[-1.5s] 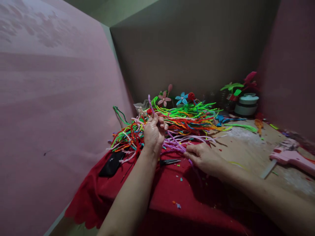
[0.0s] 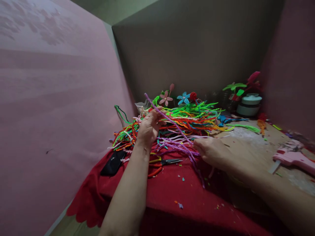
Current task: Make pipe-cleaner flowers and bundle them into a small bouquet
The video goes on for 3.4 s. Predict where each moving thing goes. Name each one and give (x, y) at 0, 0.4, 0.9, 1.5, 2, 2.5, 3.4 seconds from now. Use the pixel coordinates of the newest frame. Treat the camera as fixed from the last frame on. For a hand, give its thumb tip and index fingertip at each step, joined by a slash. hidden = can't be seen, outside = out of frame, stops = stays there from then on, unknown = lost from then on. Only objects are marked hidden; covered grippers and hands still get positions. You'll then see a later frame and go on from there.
purple pipe cleaner: (170, 120) (171, 119) (192, 129) (194, 133) (195, 135) (192, 130) (189, 128)
left hand: (156, 111)/(160, 110) (172, 119)/(171, 120) (189, 129)/(188, 128) (197, 134)/(194, 136) (200, 134)/(198, 137) (196, 131)/(193, 138) (195, 130)/(192, 135)
right hand: (198, 147)/(199, 152) (199, 137)/(200, 141) (197, 131)/(192, 133) (197, 131)/(197, 136) (195, 140)/(196, 146) (196, 134)/(198, 140) (196, 135)/(196, 138)

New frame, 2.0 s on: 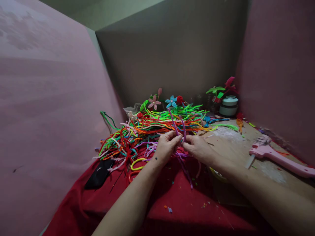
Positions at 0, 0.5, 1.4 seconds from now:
purple pipe cleaner: (182, 138) (178, 133) (175, 132)
right hand: (182, 143)/(183, 149) (181, 137)/(184, 142) (181, 137)/(182, 140)

